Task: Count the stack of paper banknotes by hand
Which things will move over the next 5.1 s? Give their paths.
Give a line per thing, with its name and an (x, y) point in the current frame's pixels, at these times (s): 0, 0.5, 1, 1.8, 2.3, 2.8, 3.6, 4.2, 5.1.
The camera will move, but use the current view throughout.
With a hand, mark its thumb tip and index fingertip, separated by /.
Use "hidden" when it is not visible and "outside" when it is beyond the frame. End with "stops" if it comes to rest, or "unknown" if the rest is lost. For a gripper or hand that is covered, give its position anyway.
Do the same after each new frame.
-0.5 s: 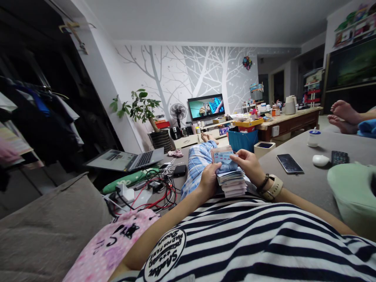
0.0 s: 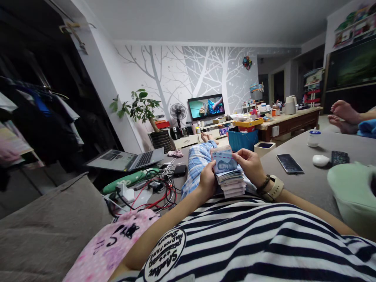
left hand: (218, 160)/(223, 159) (219, 159)/(221, 160) (219, 161)/(221, 162) (220, 160)/(222, 163) (219, 161)/(222, 163) (219, 159)/(222, 163) (220, 163)/(221, 165) (220, 164)/(220, 167) (219, 161)/(221, 162)

